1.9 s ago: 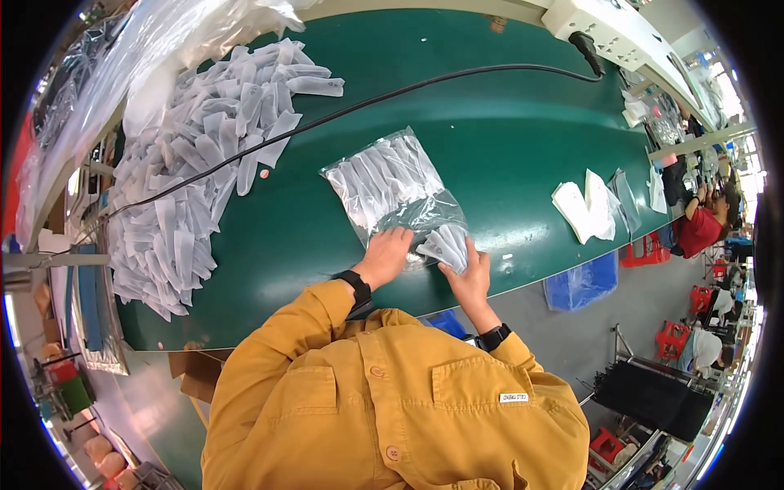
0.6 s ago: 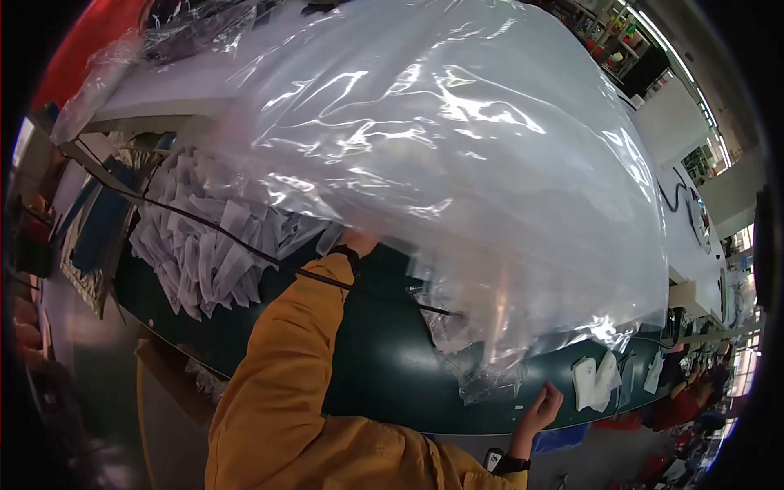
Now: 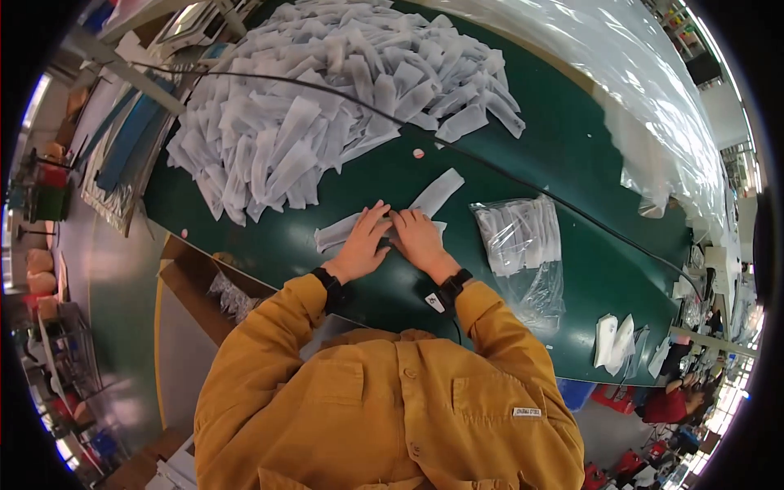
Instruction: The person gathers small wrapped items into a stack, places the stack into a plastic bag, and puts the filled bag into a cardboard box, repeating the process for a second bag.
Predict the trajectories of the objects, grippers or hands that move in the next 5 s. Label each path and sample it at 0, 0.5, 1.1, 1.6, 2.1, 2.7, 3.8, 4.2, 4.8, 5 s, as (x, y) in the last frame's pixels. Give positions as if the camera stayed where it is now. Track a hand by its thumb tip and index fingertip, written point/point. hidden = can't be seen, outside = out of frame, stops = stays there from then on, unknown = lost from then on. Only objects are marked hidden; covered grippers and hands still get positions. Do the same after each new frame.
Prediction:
stack of wrapped items: (423, 230) (388, 247) (371, 271) (389, 285) (386, 286) (388, 282) stops
white wrapped item: (339, 230) (344, 232) (354, 250) hidden hidden hidden hidden hidden hidden hidden
white wrapped item: (437, 192) (437, 192) (437, 192) (420, 218) (382, 268) hidden hidden hidden hidden hidden
white wrapped item: hidden hidden hidden hidden hidden (381, 158) (399, 260) hidden hidden hidden
white wrapped item: hidden hidden hidden hidden hidden hidden (388, 153) (397, 175) (405, 231) (392, 241)
left hand: (387, 249)/(394, 224) (384, 273)/(380, 246) (352, 275)/(351, 263) (369, 296)/(377, 276) (369, 294)/(379, 270) (376, 297)/(379, 259) (381, 298)/(389, 265) (383, 300)/(385, 256) (379, 297)/(394, 256) (378, 292)/(395, 252)
right hand: (398, 238)/(392, 215) (402, 231)/(398, 229) (382, 250)/(371, 240) (447, 209)/(441, 199) (406, 257)/(400, 251) (373, 196)/(370, 188) (399, 166)/(389, 160) (417, 194)/(416, 177) (424, 243)/(426, 236) (405, 247)/(404, 238)

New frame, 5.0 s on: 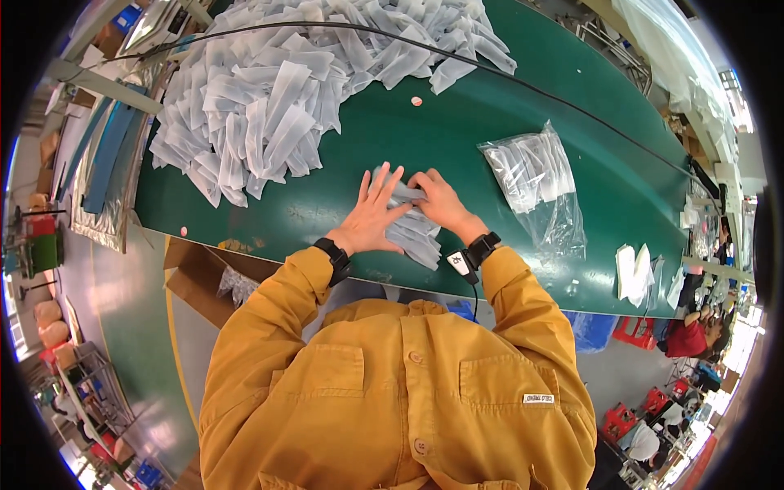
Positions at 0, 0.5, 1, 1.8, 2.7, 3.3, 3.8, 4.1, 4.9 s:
clear plastic bag: (539, 190) (539, 190) (539, 190) (539, 190) (539, 190) (539, 190) (535, 183) (543, 185) (521, 183)
stack of wrapped items: (413, 233) (416, 223) (419, 221) (413, 219) (404, 220) (439, 252) (554, 265) (530, 206) (502, 184)
white wrapped item: (404, 192) (419, 198) (426, 196) hidden hidden hidden hidden hidden hidden
right hand: (418, 197)/(416, 188) (440, 229)/(444, 231) (448, 219)/(447, 224) (449, 225)/(448, 229) (400, 248)/(408, 196) (442, 274)/(442, 234) (548, 288)/(561, 251) (525, 225)/(536, 193) (492, 197)/(523, 165)

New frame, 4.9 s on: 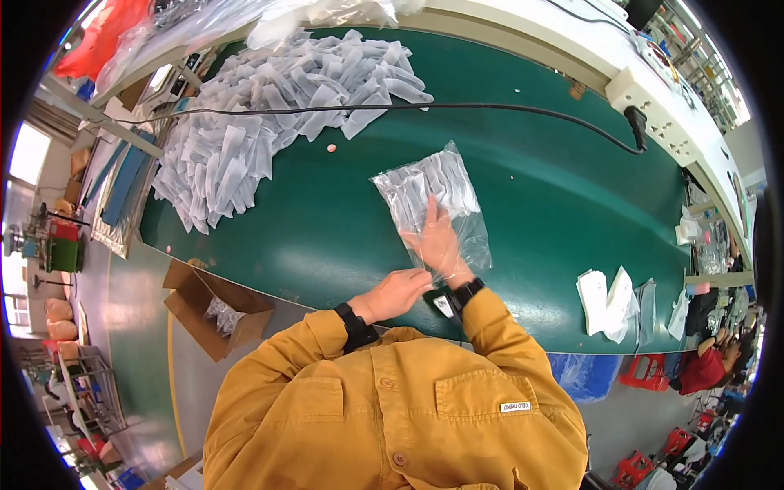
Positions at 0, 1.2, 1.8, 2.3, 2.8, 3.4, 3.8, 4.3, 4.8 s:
clear plastic bag: (432, 211) (425, 208) (421, 201) (425, 198) (364, 191) stops
stack of wrapped items: hidden hidden hidden hidden hidden (274, 204) (282, 236) (288, 261) (299, 265)
white wrapped item: hidden hidden hidden hidden hidden (237, 198) (237, 198) (238, 197) (220, 193)
left hand: (426, 289)/(427, 285) (418, 282)/(412, 280) (416, 283)/(412, 278) (335, 227)/(326, 217) (275, 187)/(265, 167) (259, 198)/(263, 193) (234, 226)/(237, 218) (281, 276)/(279, 261) (294, 279)/(290, 268)
right hand: (404, 227)/(434, 193) (434, 209)/(438, 208) (399, 219)/(406, 223) (430, 242)/(434, 247) (419, 233)/(417, 232) (278, 226)/(289, 214) (296, 255)/(302, 248) (268, 200)/(281, 179) (271, 183)/(276, 184)

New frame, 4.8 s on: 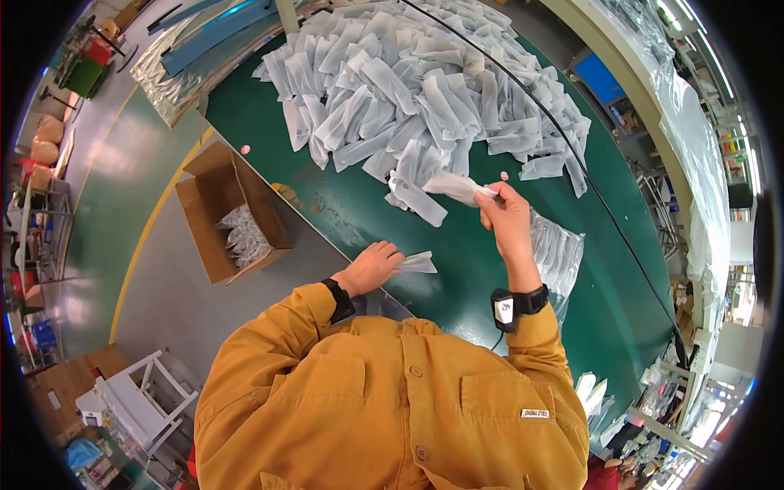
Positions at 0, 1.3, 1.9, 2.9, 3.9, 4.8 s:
stack of wrapped items: (412, 262) (424, 272) (426, 286) (424, 286) (426, 266) (444, 279)
white wrapped item: (419, 202) (419, 202) (438, 238) hidden hidden hidden
white wrapped item: hidden (407, 169) (407, 169) (403, 164) (432, 236) hidden
left hand: (397, 273)/(401, 260) (409, 278)/(416, 271) (406, 290)/(425, 275) (406, 290)/(420, 271) (406, 275)/(430, 242) (432, 262)/(453, 259)
right hand: (472, 191)/(472, 194) (439, 245)/(446, 235) (442, 226)/(446, 224) (397, 197)/(410, 189) (434, 250)/(442, 234) (421, 294)/(447, 265)

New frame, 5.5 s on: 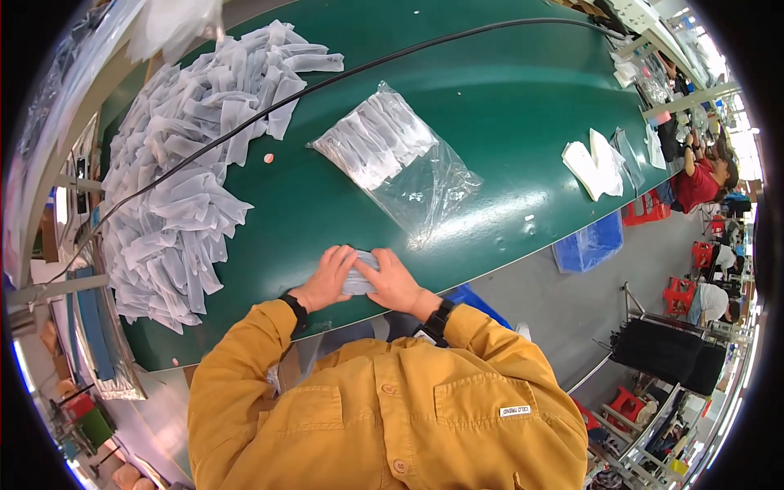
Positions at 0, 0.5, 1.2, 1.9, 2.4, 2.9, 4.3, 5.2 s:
clear plastic bag: (396, 163) (396, 163) (392, 152) (378, 150) (392, 153) stops
stack of wrapped items: (359, 273) (476, 246) (421, 155) (390, 135) (415, 148) (427, 155) stops
stack of wrapped items: hidden hidden hidden hidden hidden hidden (316, 275) (325, 292)
white wrapped item: hidden hidden hidden hidden hidden (259, 209) (290, 227) (287, 249)
left hand: (349, 297)/(357, 255) (456, 266)/(483, 226) (428, 224)/(434, 212) (439, 217)/(444, 207) (325, 201)/(318, 179) (266, 218)/(247, 204) (304, 281)/(298, 278) (323, 294)/(320, 284)
right hand: (372, 291)/(358, 261) (472, 265)/(480, 227) (418, 174)/(440, 142) (397, 152)/(402, 122) (434, 175)/(428, 156) (413, 197)/(406, 190) (332, 279)/(327, 265) (314, 243)/(306, 233)

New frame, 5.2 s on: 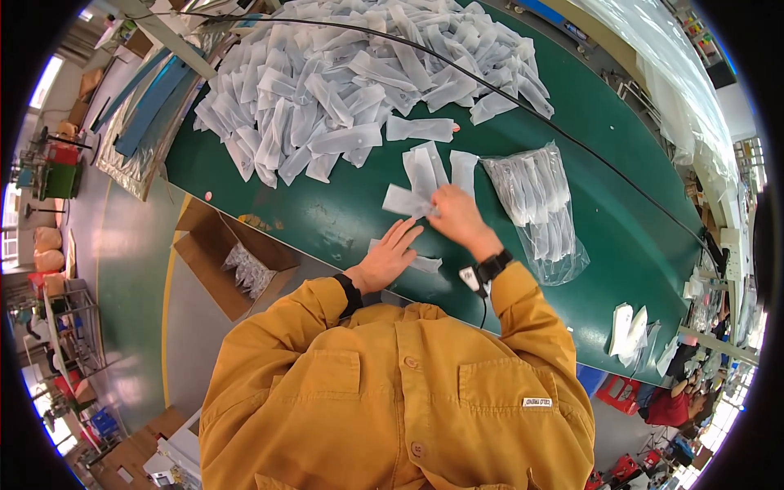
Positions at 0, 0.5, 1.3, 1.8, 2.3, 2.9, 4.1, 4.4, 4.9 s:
stack of wrapped items: (410, 260) (411, 250) (416, 247) (421, 244) (421, 245) (415, 236) (410, 235) (446, 269) (543, 292)
white wrapped item: (418, 171) (410, 186) hidden hidden hidden hidden hidden hidden hidden
white wrapped item: (434, 164) (434, 164) (415, 187) (431, 229) hidden hidden hidden hidden hidden
white wrapped item: (463, 175) (463, 175) (463, 175) (463, 181) (425, 202) hidden hidden hidden hidden
left hand: (407, 260)/(412, 251) (400, 263)/(411, 244) (398, 264)/(413, 232) (397, 264)/(415, 238) (400, 263)/(419, 231) (407, 259)/(420, 221) (400, 212)/(410, 203) (444, 242)/(454, 239) (519, 273)/(525, 268)
right hand: (430, 217)/(432, 204) (416, 212)/(426, 203) (423, 203)/(426, 194) (455, 200)/(462, 192) (435, 223)/(428, 209) (418, 265)/(425, 219) (410, 261)/(415, 221) (441, 298)/(458, 264) (545, 311)/(543, 293)

